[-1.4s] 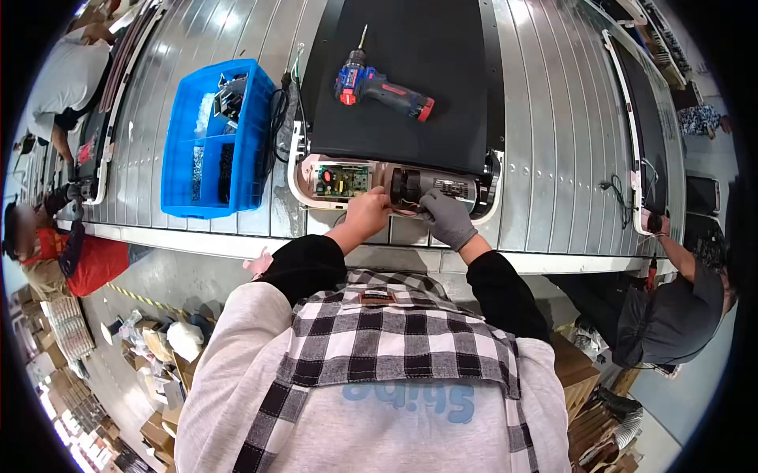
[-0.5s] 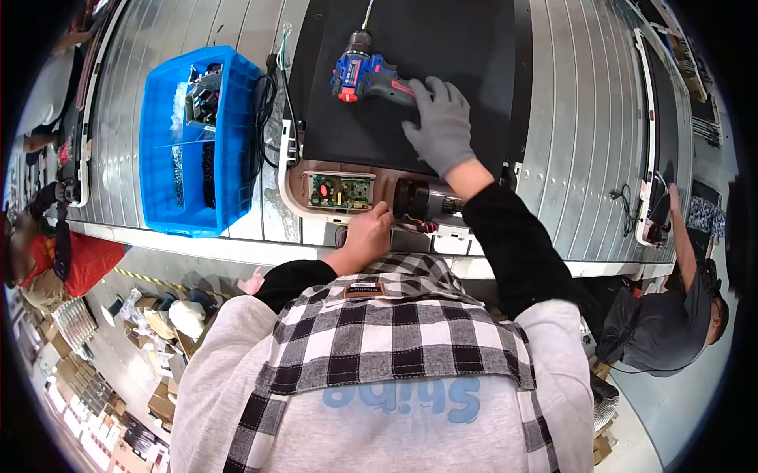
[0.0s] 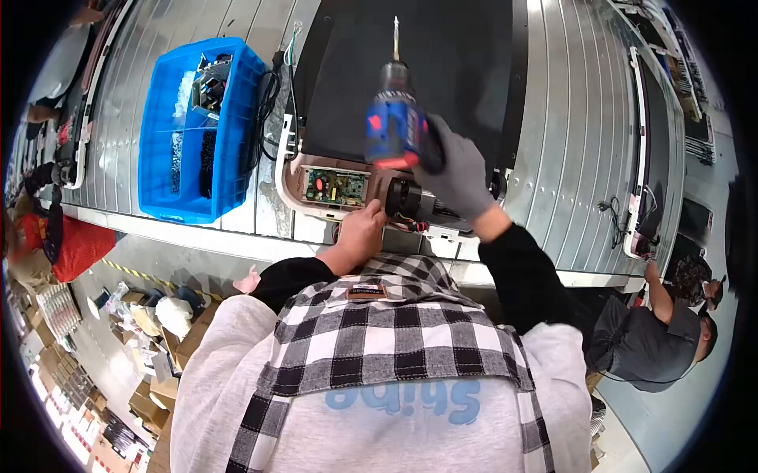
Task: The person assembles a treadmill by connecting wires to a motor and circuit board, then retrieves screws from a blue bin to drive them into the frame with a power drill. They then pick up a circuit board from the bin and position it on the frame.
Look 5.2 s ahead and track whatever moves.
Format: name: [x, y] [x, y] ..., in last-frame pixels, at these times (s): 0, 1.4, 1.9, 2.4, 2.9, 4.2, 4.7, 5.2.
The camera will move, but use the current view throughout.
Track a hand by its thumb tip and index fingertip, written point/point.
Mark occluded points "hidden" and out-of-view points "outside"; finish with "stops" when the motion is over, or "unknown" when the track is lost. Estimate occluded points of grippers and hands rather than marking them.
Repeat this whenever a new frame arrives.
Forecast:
blue and red cordless drill: [400, 130] [407, 290] [405, 286] [407, 285] [402, 283] [270, 259] [220, 177] [226, 175]
left hand: [377, 227]/[378, 224] [375, 231]/[377, 226] [375, 228]/[378, 223] [377, 227]/[382, 221] [376, 228]/[379, 224] [188, 220]/[181, 208] [170, 202]/[168, 193] [188, 159]/[195, 161]
right hand: [420, 163]/[433, 117] [422, 319]/[434, 291] [421, 311]/[430, 280] [425, 314]/[439, 283] [420, 320]/[429, 283] [251, 313]/[251, 297] [203, 214]/[206, 210] [211, 225]/[217, 206]

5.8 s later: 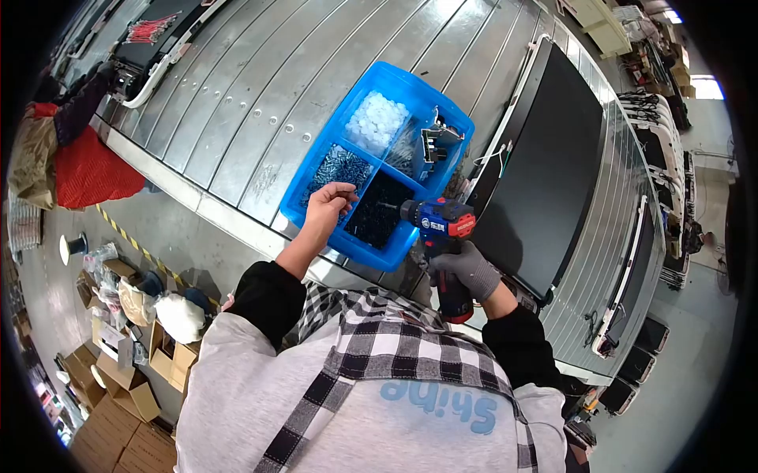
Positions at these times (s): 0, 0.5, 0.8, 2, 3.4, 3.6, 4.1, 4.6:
blue and red cordless drill: [441, 227] [502, 314] [512, 355] [527, 356] [503, 331] [505, 327] [513, 329] [546, 364]
left hand: [345, 200]/[355, 188] [409, 243]/[413, 251] [427, 258]/[434, 260] [476, 280]/[477, 268] [468, 275]/[474, 264] [469, 277]/[474, 265] [467, 276]/[473, 262] [472, 319]/[474, 315]
right hand: [434, 264]/[430, 255] [481, 354]/[479, 332] [483, 385]/[490, 361] [509, 375]/[514, 360] [501, 352]/[501, 343] [508, 346]/[507, 338] [512, 353]/[513, 338] [530, 377]/[536, 370]

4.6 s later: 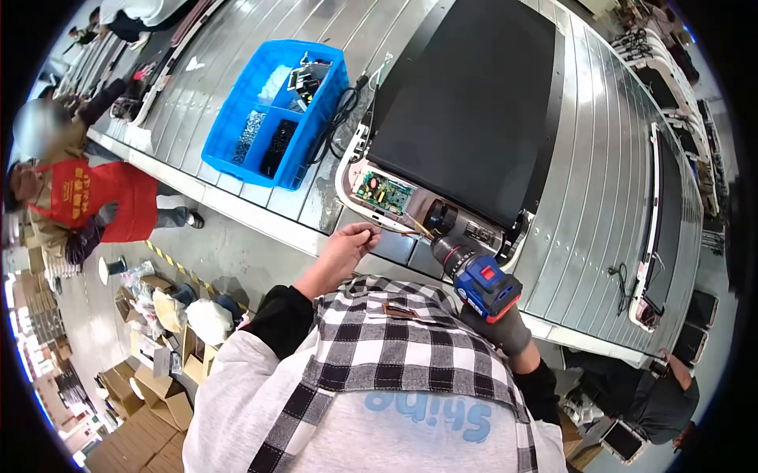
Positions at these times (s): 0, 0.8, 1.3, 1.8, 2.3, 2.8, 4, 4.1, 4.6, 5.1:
blue and red cordless drill: [483, 284] [386, 293] [376, 289] [387, 283] [408, 220] [382, 188] [445, 273] [450, 279] [458, 304] [458, 229]
left hand: [366, 229]/[374, 227] [311, 200]/[317, 212] [314, 181]/[317, 190] [335, 178]/[334, 188] [349, 189]/[358, 188] [367, 194]/[365, 191] [356, 188]/[360, 194] [361, 192]/[364, 199] [382, 196]/[382, 207] [357, 200]/[370, 201]
right hand: [463, 309]/[460, 290] [368, 310]/[355, 287] [356, 301]/[344, 280] [376, 312]/[383, 285] [394, 249]/[390, 232] [382, 217]/[389, 208] [424, 300]/[418, 271] [427, 305]/[422, 278] [443, 329]/[447, 312] [447, 260]/[450, 250]

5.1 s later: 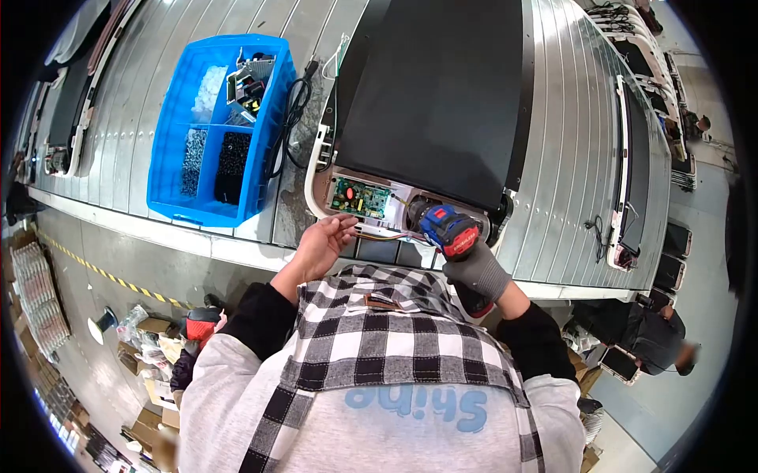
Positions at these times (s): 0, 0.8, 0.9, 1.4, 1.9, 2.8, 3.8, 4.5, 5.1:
blue and red cordless drill: [449, 233] [450, 247] [468, 283] [505, 328] [498, 332] [372, 252] [365, 236] [479, 314] [517, 369]
blue four-compartment parts bin: [220, 129] [220, 129] [220, 129] [220, 129] [220, 129] [220, 129] [225, 125] [237, 271] [385, 321]
left hand: [335, 218]/[349, 214] [344, 222]/[351, 227] [354, 229]/[361, 234] [398, 267]/[409, 275] [373, 275]/[386, 281] [230, 193]/[246, 188] [167, 187]/[151, 204] [255, 347]/[245, 341] [367, 384]/[358, 378]
right hand: [443, 270]/[443, 255] [448, 283]/[443, 259] [459, 307]/[445, 286] [488, 346]/[487, 339] [480, 356]/[473, 346] [364, 294]/[370, 280] [368, 273]/[375, 261] [471, 344]/[470, 331] [501, 386]/[503, 378]

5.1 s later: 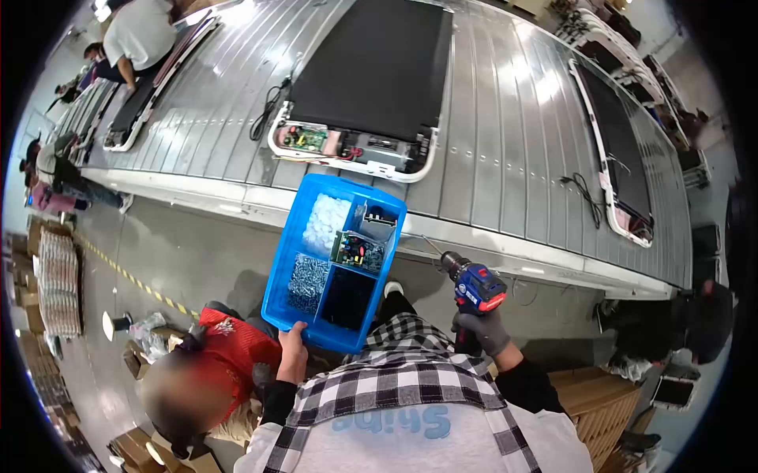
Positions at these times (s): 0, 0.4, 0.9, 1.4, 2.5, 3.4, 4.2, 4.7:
blue and red cordless drill: [477, 289] [581, 334] [638, 342] [654, 295] [671, 257] [668, 251] [610, 209] [627, 190]
blue four-compartment parts bin: [334, 264] [435, 263] [574, 216] [585, 190] [585, 190] [585, 190] [579, 184] [571, 180]
green circuit board on metal bracket: [358, 252] [358, 252] [358, 252] [547, 167] [548, 163] [616, 218] stops
left hand: [304, 324]/[296, 316] [402, 322]/[397, 312] [574, 263]/[564, 250] [587, 184]/[581, 172] [606, 167]/[598, 166] [626, 216]/[627, 202] [583, 230]/[580, 221] [572, 206]/[572, 203]
right hand: [461, 318]/[462, 307] [547, 356]/[552, 337] [615, 354]/[616, 348] [633, 308]/[633, 305] [657, 269]/[657, 264] [659, 266]/[657, 261] [607, 229]/[603, 228] [627, 213]/[616, 200]

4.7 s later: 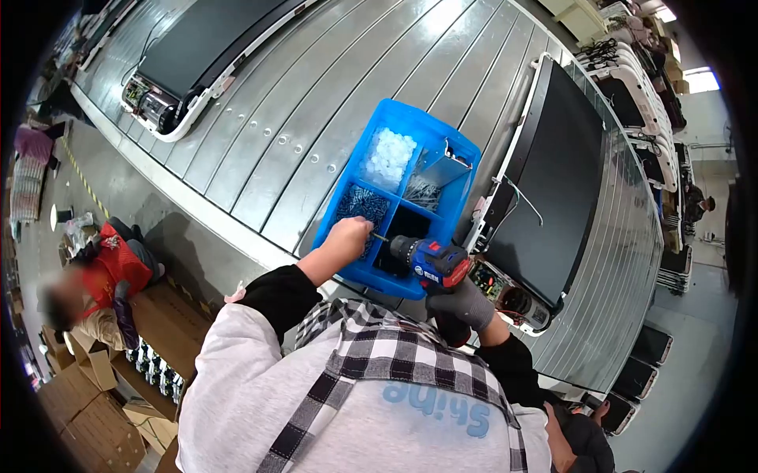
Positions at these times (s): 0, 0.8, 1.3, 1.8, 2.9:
blue and red cordless drill: [438, 264] [500, 317] [503, 337] [543, 220] [560, 246]
left hand: [364, 238]/[367, 233] [399, 232]/[404, 243] [431, 236]/[442, 243] [384, 161]/[389, 160] [491, 292]/[489, 291]
right hand: [431, 302]/[426, 268] [474, 346]/[472, 324] [485, 348]/[489, 323] [541, 236]/[552, 221] [503, 321]/[507, 316]

